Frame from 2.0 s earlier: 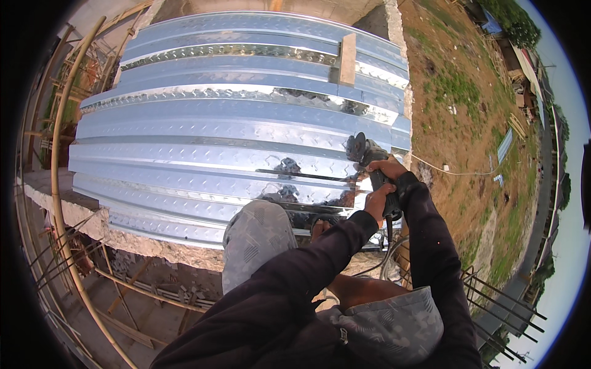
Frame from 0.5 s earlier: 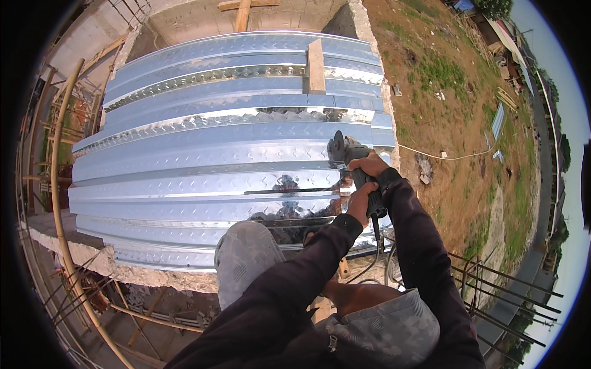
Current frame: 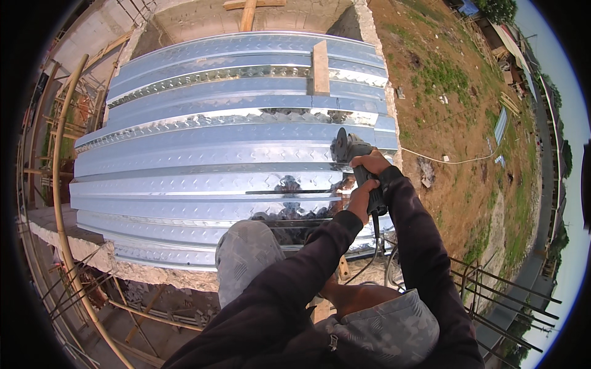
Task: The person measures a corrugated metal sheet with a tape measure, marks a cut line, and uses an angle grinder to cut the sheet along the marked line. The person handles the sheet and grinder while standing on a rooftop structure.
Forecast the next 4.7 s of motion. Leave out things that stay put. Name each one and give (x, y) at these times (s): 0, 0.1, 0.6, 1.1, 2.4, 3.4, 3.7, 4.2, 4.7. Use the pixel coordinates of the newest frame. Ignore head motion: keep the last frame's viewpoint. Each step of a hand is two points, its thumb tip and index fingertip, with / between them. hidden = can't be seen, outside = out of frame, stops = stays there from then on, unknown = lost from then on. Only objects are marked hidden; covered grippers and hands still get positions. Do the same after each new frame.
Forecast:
angle grinder: (364, 169) (365, 169) (363, 164) (361, 163) (361, 157) (362, 154) stops
left hand: (376, 183)/(379, 183) (376, 183)/(379, 184) (376, 177)/(378, 178) (374, 176)/(376, 177) (373, 168)/(375, 170) (374, 166)/(376, 168) (375, 164)/(378, 166) stops
right hand: (352, 165)/(367, 158) (352, 165)/(368, 158) (354, 157)/(365, 154) (351, 157)/(362, 154) (350, 150)/(367, 144) (349, 147)/(365, 140) (352, 146)/(362, 141) stops

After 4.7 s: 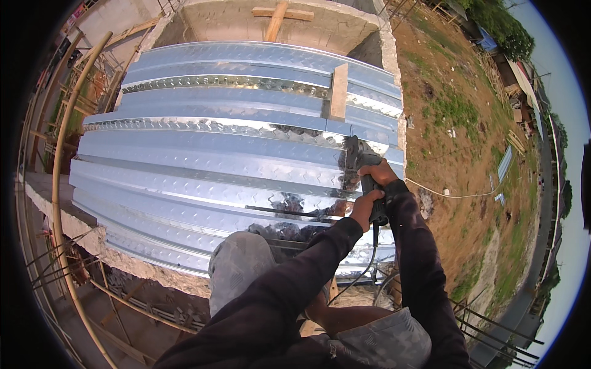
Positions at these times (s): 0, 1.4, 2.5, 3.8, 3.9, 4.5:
angle grinder: (370, 180) (373, 176) (371, 189) (372, 184) (372, 185) (383, 166)
left hand: (381, 192)/(383, 195) (384, 191)/(386, 194) (382, 202)/(383, 205) (381, 197)/(383, 201) (382, 198)/(383, 201) (394, 183)/(395, 187)
right hand: (360, 171)/(368, 167) (362, 167)/(378, 161) (360, 180)/(377, 172) (361, 176)/(377, 170) (361, 176)/(377, 170) (373, 156)/(380, 147)

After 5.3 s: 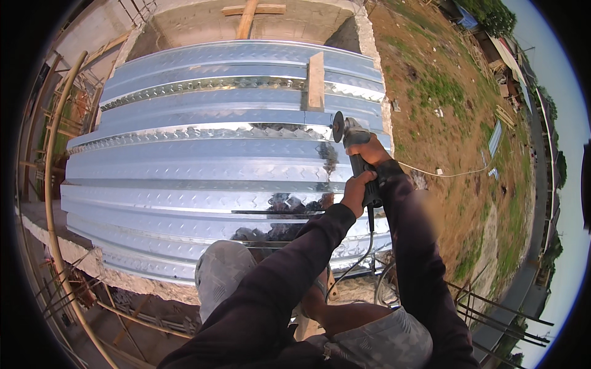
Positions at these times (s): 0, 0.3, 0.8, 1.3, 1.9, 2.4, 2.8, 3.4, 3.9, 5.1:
angle grinder: (359, 160) (359, 157) (358, 155) (358, 151) (358, 147) (356, 145) (358, 142) (358, 142) hidden (392, 222)
left hand: (372, 174)/(376, 175) (372, 170)/(376, 173) (371, 168)/(375, 171) (371, 163)/(375, 166) (371, 159)/(374, 162) (370, 158)/(372, 161) (370, 154)/(373, 157) (370, 153)/(373, 157) (386, 173)/(381, 175) (363, 274)/(359, 246)
right hand: (347, 151)/(360, 139) (346, 148)/(354, 139) (346, 147)/(357, 137) (346, 142)/(349, 136) (346, 138)/(355, 131) (345, 138)/(353, 131) (345, 133)/(353, 128) (347, 134)/(349, 132) (366, 140)/(372, 134) (396, 208)/(409, 199)

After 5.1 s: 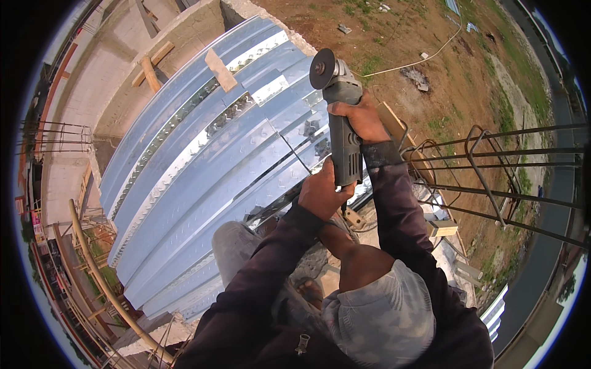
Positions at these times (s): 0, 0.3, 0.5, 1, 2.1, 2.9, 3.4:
angle grinder: (343, 122) (334, 131) (327, 136) (402, 260) (414, 279) (429, 275) (429, 275)
corrugated metal offcut strip: (312, 138) (312, 138) (312, 138) (312, 138) (312, 138) (312, 138) (323, 129)
left hand: (353, 187)/(333, 164) (341, 179)/(345, 169) (345, 191)/(343, 174) (232, 154)/(230, 146) (232, 197)/(218, 170) (235, 197)/(222, 170) (231, 190)/(219, 174)
right hand: (331, 108)/(347, 91) (320, 121)/(335, 99) (312, 153)/(333, 130) (388, 273)/(403, 259) (419, 271)/(416, 278) (344, 185)/(352, 188) (348, 161)/(353, 154)

